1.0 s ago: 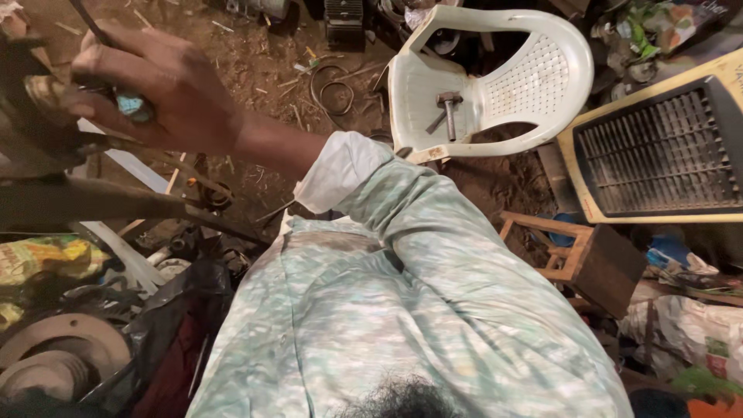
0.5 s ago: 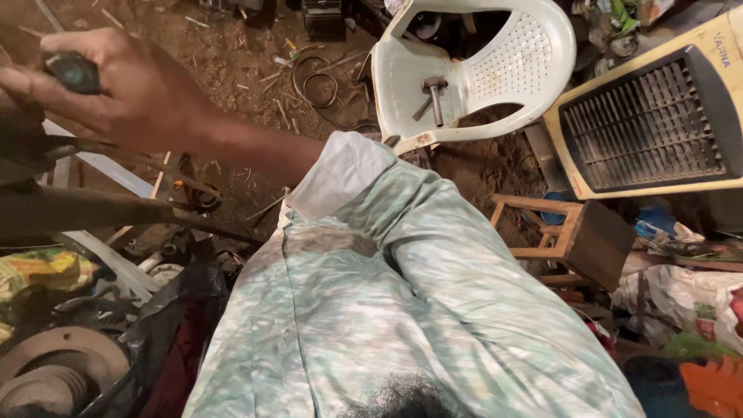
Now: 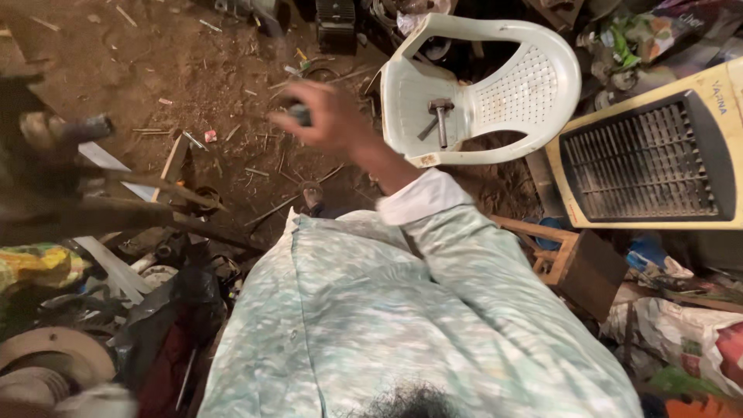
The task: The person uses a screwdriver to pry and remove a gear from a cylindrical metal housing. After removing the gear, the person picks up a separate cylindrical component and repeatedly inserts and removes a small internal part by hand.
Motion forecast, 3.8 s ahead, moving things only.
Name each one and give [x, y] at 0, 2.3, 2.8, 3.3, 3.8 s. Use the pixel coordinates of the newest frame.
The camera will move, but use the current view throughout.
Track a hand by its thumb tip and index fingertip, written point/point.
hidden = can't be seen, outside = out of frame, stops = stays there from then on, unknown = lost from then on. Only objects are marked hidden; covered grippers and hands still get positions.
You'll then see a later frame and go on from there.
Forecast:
left hand: [120, 316]/[80, 305] [271, 6]/[258, 13] outside outside outside

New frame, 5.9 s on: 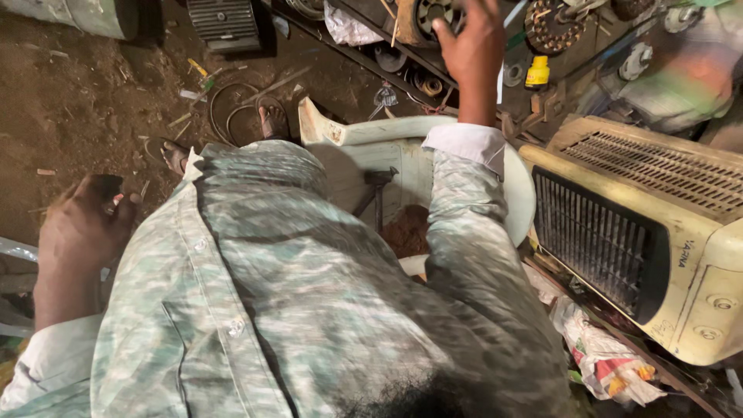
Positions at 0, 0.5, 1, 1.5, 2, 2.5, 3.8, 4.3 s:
small yellowish slotted gear: [440, 14] [411, 21] [194, 145] [95, 201] [90, 214] [61, 210] [41, 184] [52, 257]
rusty cylindrical metal housing: [433, 19] [410, 22] [182, 152] [105, 182] [109, 177] [70, 167] [8, 191] [12, 281]
left hand: [135, 197]/[115, 186] [157, 181]/[146, 158] [126, 157]/[180, 69] [108, 172]/[104, 88] [72, 182]/[70, 82] [14, 179]/[51, 92] outside [49, 314]/outside
right hand: [429, 16]/outside [377, 43]/outside [236, 230]/[146, 77] [113, 197]/[64, 169] [83, 198]/[52, 178] [21, 198]/outside [86, 296]/outside [91, 279]/outside

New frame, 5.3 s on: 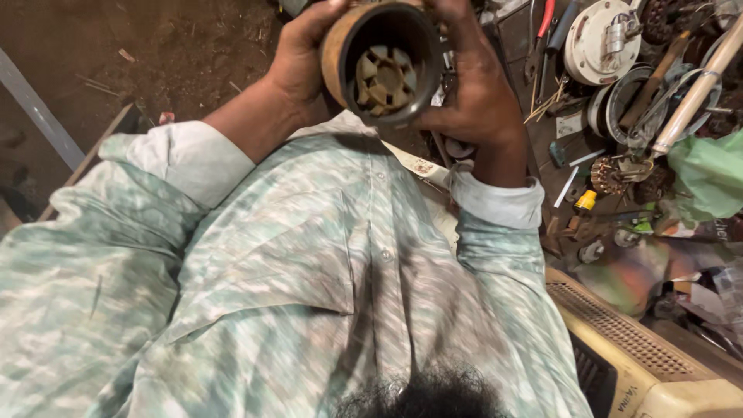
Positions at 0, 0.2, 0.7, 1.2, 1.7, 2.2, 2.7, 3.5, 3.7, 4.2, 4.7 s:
small yellowish slotted gear: [384, 80] [379, 49] [369, 52] [414, 23] outside [413, 41] [412, 45] [299, 58] [284, 71] [267, 73] [281, 83]
rusty cylindrical metal housing: [381, 64] [367, 32] [347, 45] [339, 47] [327, 43] outside outside [280, 67] [286, 76] [288, 75] [294, 78]
left hand: [336, 0]/[389, 14] outside [300, 11]/[353, 7] [286, 21]/[342, 9] [272, 19]/[334, 15] [296, 10]/outside outside [206, 40]/[282, 12] [213, 39]/[292, 16] [219, 40]/[292, 19] [227, 43]/[301, 27]
right hand: [382, 130]/outside [351, 126]/outside [386, 64]/[394, 33] outside/[427, 12] outside [424, 16]/[421, 28] [407, 43]/[410, 43] [297, 115]/[303, 17] [290, 124]/[293, 25] [276, 127]/[277, 32] [292, 131]/[281, 55]

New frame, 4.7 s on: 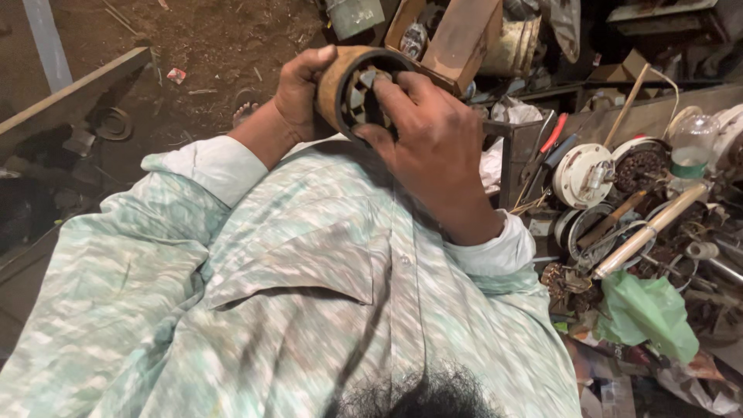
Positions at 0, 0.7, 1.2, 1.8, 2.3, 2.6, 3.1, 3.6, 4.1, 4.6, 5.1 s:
small yellowish slotted gear: [367, 98] [378, 129] [385, 130] [389, 132] [409, 130] [429, 125] [465, 115] [426, 137] [423, 124] [417, 125] [402, 108]
rusty cylindrical metal housing: [363, 94] [375, 107] [378, 109] [379, 114] [393, 114] [392, 103] [385, 100] [387, 122] [377, 102] stops
left hand: [328, 48]/[383, 59] [337, 65]/[395, 63] [346, 70]/[390, 70] [355, 76]/[390, 80] [368, 78]/[398, 80] [367, 69]/[395, 61] [345, 55]/[394, 62] [360, 78]/[404, 80] [341, 59]/[382, 78] [336, 63]/[375, 78] [334, 54]/[356, 80]
right hand: [355, 135]/[377, 79] [394, 140]/[419, 116] [395, 114]/[407, 104] [400, 126]/[416, 114] [426, 138]/[431, 126] [409, 131]/[429, 122] [467, 148]/[475, 96] [440, 161]/[464, 105] [416, 162]/[457, 114] [400, 158]/[444, 110] [378, 129]/[425, 118]

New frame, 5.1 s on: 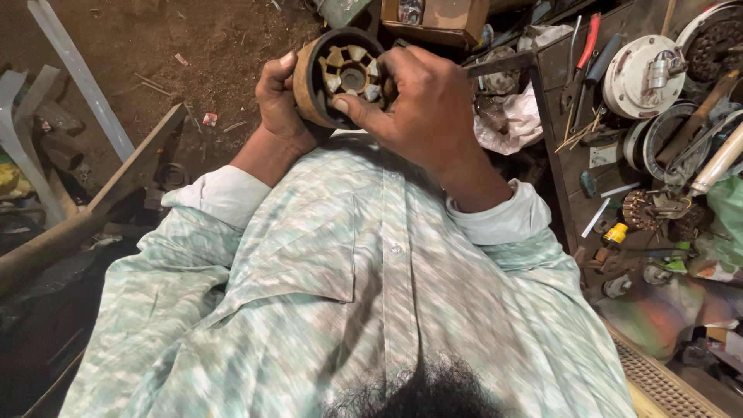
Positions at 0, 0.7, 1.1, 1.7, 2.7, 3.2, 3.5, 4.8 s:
small yellowish slotted gear: [352, 77] [341, 83] [344, 81] [353, 95] [363, 106] stops
rusty cylindrical metal housing: [341, 79] [340, 79] [341, 77] [352, 86] [365, 96] [369, 97] [368, 99] [361, 104]
left hand: [284, 51]/[314, 67] [287, 56]/[337, 43] [288, 51]/[337, 46] [287, 68]/[344, 34] [321, 65]/[384, 48] [330, 73]/[379, 49] [331, 71]/[375, 40] [319, 83]/[368, 50]
right hand: [336, 106]/[380, 77] [330, 114]/[371, 77] [346, 118]/[380, 72] [339, 155]/[379, 28] [387, 157]/[364, 36] [380, 96]/[369, 64] [366, 89]/[365, 64] [400, 90]/[388, 58]

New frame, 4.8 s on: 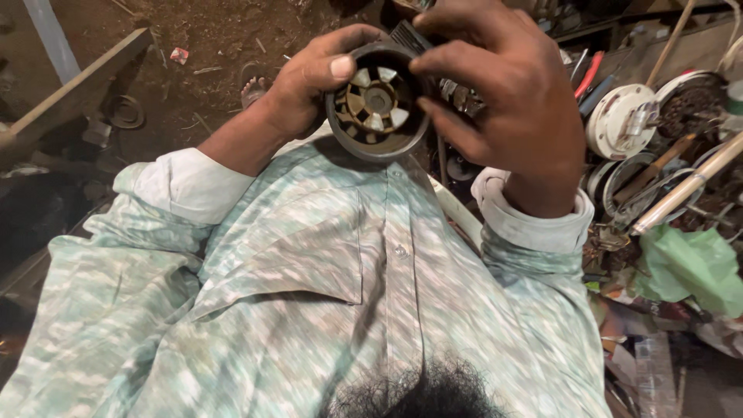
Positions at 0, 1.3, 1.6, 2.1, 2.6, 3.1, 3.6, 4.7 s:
small yellowish slotted gear: [377, 100] [385, 89] [380, 90] [378, 75] [357, 81] [382, 28] [385, 80] outside
rusty cylindrical metal housing: [377, 102] [387, 88] [385, 89] [373, 77] [359, 81] [387, 27] [395, 78] [365, 23]
left hand: [343, 73]/[393, 43] [359, 67]/[396, 21] [353, 63]/[395, 27] [340, 52]/[380, 17] [329, 58]/[368, 21] [330, 49]/outside outside/[423, 14] outside
right hand: [428, 102]/[427, 67] [396, 135]/[401, 103] [388, 135]/[399, 107] [385, 111]/[397, 103] [374, 104]/[387, 101] [351, 124]/outside [393, 141]/outside outside

